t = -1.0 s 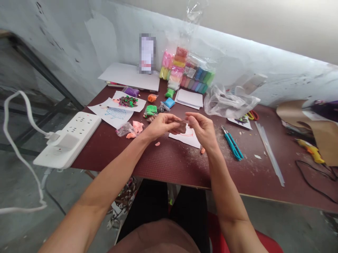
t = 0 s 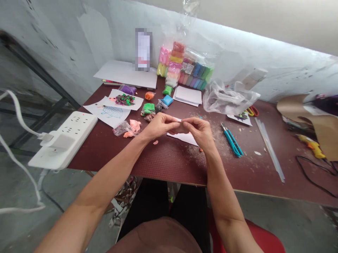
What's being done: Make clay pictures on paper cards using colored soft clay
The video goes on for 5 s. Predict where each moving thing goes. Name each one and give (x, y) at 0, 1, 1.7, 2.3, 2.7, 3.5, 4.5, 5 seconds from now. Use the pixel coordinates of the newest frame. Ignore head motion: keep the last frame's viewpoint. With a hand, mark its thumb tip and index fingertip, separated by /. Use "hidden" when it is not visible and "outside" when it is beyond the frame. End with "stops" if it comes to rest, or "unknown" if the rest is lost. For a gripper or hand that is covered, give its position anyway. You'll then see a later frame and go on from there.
left hand: (185, 126)/(182, 125) (187, 124)/(182, 125) (185, 125)/(182, 125) (183, 128)/(182, 125) (179, 130)/(179, 118) (179, 127)/(182, 124) (179, 129)/(177, 122) (180, 122)/(177, 120)
right hand: (183, 122)/(181, 123) (180, 125)/(183, 128) (180, 124)/(185, 129) (184, 121)/(185, 128) (184, 122)/(184, 128) (185, 122)/(183, 124) (181, 123)/(182, 124) (175, 127)/(179, 121)

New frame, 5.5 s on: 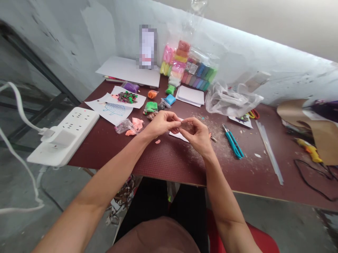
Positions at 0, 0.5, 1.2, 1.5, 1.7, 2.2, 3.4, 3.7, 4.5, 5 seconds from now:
flattened brown clay piece: (185, 126) (184, 121) (187, 128) (188, 128) (196, 127) (189, 125) (184, 129) (187, 130) (190, 128) (187, 131)
left hand: (185, 125)/(181, 123) (182, 123)/(180, 121) (183, 125)/(182, 123) (181, 125)/(179, 124) (176, 119)/(179, 115) (186, 123)/(181, 123) (185, 128)/(184, 123) (180, 125)/(178, 118) (162, 117)/(163, 117) (186, 127)/(184, 128)
right hand: (177, 128)/(181, 125) (187, 122)/(189, 121) (180, 129)/(181, 124) (181, 131)/(186, 127) (193, 129)/(195, 124) (182, 128)/(186, 121) (183, 122)/(186, 124) (185, 120)/(187, 123) (188, 120)/(188, 122) (185, 121)/(186, 124)

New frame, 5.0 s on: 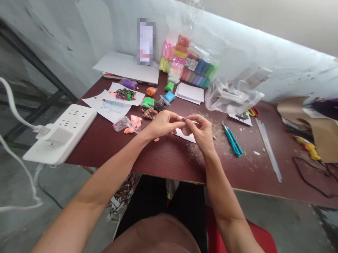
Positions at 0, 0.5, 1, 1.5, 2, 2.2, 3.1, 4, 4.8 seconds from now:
flattened brown clay piece: (186, 129) (183, 128) (181, 128) (185, 128) (185, 123) (185, 123) (181, 122) stops

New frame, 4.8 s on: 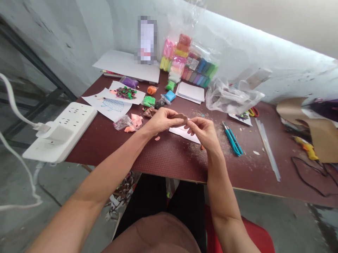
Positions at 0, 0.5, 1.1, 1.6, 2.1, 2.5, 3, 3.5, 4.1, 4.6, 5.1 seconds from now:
flattened brown clay piece: (181, 120) (185, 123) (185, 128) (185, 123) (186, 128) (186, 127) (186, 120) (187, 125) stops
left hand: (187, 122)/(180, 125) (188, 129)/(186, 127) (185, 133)/(183, 133) (182, 126)/(184, 120) (184, 127)/(184, 121) (186, 127)/(186, 126) (184, 120)/(184, 116) (186, 123)/(184, 124) (182, 124)/(184, 119) (180, 120)/(183, 119) (180, 121)/(184, 121)
right hand: (184, 122)/(184, 126) (185, 122)/(186, 125) (186, 122)/(187, 126) (191, 119)/(189, 121) (186, 122)/(185, 121) (188, 121)/(182, 118) (188, 119)/(189, 121) (189, 129)/(190, 126) (192, 123)/(193, 124) (192, 124)/(194, 126) (194, 124)/(192, 126)

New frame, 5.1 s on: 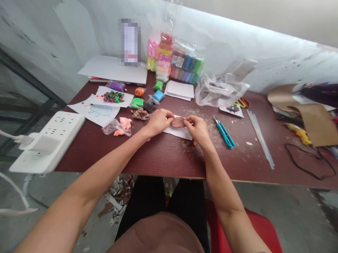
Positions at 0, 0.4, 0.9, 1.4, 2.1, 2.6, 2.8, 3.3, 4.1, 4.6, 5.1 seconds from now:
left hand: (171, 119)/(175, 119) (171, 119)/(174, 120) (171, 119)/(172, 121) (175, 119)/(177, 122) (176, 127)/(183, 129) (175, 128)/(182, 130) (170, 121)/(175, 123) (165, 120)/(170, 120) (168, 122)/(170, 126) (170, 124)/(172, 129) (172, 127)/(175, 131)
right hand: (184, 121)/(183, 123) (183, 123)/(182, 124) (182, 124)/(182, 123) (182, 124)/(180, 122) (189, 124)/(183, 122) (183, 124)/(182, 124) (180, 127)/(179, 128) (175, 128)/(168, 127) (174, 129)/(167, 128) (178, 126)/(171, 124) (183, 124)/(174, 122)

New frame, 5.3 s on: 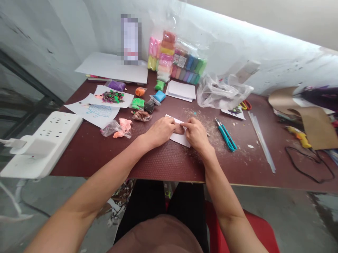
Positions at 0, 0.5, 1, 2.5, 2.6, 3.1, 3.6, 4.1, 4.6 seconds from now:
left hand: (174, 128)/(178, 132) (166, 122)/(170, 124) (167, 123)/(168, 125) (159, 122)/(161, 124) (160, 123)/(161, 125) (160, 123)/(160, 124) (161, 119)/(165, 119) (140, 109)/(144, 107) (144, 113)/(145, 114)
right hand: (188, 127)/(178, 124) (179, 126)/(171, 125) (181, 127)/(170, 124) (191, 126)/(188, 126) (190, 125)/(188, 126) (191, 122)/(188, 124) (195, 117)/(190, 115) (162, 131)/(163, 136) (158, 132)/(157, 136)

